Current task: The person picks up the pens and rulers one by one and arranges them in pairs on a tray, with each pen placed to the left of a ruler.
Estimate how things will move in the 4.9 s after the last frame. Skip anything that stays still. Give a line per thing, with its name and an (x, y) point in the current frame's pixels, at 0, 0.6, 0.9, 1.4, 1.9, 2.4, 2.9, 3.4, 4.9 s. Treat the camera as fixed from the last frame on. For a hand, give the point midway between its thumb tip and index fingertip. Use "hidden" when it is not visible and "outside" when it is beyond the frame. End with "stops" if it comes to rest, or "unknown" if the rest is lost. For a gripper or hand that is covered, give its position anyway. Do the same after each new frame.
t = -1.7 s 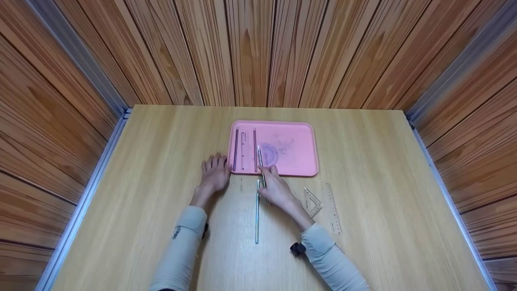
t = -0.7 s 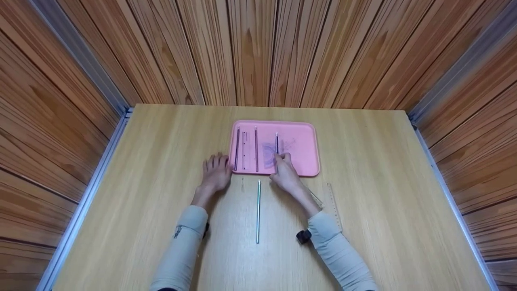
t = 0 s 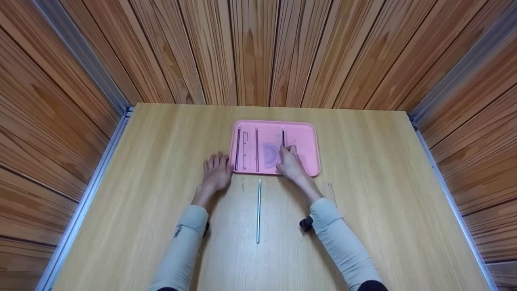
right hand: (285, 155) (284, 155) (284, 156) (282, 157) (283, 157) (285, 161) (286, 166) (289, 174) (308, 194)

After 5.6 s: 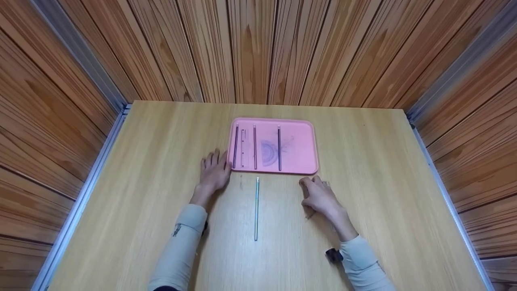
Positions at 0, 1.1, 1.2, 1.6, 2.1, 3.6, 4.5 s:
clear triangle ruler: (309, 204) (308, 202) (308, 202) (307, 203) (305, 198) (295, 157) (292, 152)
right hand: (306, 193) (304, 195) (304, 195) (304, 194) (304, 185) (299, 150) (294, 142)

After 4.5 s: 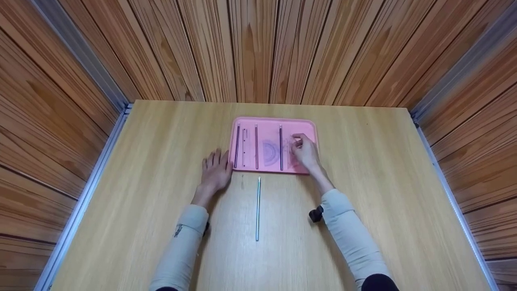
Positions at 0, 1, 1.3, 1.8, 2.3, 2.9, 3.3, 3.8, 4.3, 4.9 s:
right hand: (296, 141) (293, 144) (293, 145) (293, 147) (293, 143) (288, 150) (278, 159) (266, 170) (256, 189) (256, 204)

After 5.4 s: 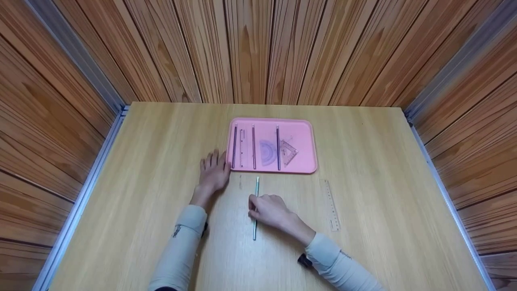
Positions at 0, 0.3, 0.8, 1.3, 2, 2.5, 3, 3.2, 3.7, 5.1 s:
teal pencil: (256, 209) (255, 209) (255, 209) (257, 211) (259, 209) (261, 203) (267, 191) (270, 187) (275, 169) (298, 144)
right hand: (254, 211) (255, 213) (255, 214) (258, 215) (261, 215) (265, 208) (272, 199) (274, 196) (282, 182) (300, 154)

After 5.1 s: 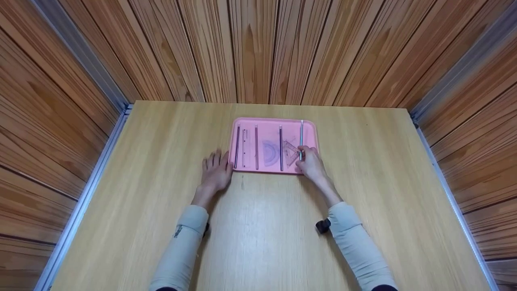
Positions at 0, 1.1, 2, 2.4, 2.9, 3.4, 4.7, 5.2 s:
right hand: (303, 155) (303, 157) (310, 158) (319, 164) (329, 175) (330, 185) (327, 188) (329, 194)

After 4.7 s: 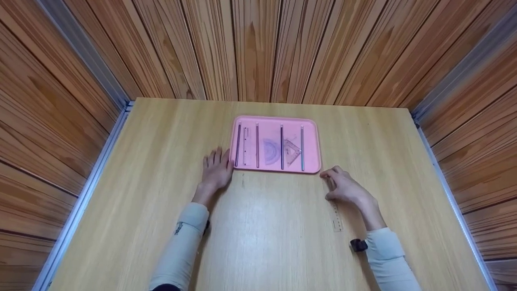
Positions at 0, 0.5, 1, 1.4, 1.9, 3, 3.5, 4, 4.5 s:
clear straight ruler: (335, 207) (335, 208) (335, 209) (335, 211) (332, 209) (332, 206) (330, 197) (323, 178) (317, 165)
right hand: (328, 187) (329, 193) (328, 194) (329, 197) (328, 192) (329, 187) (329, 177) (328, 158) (322, 147)

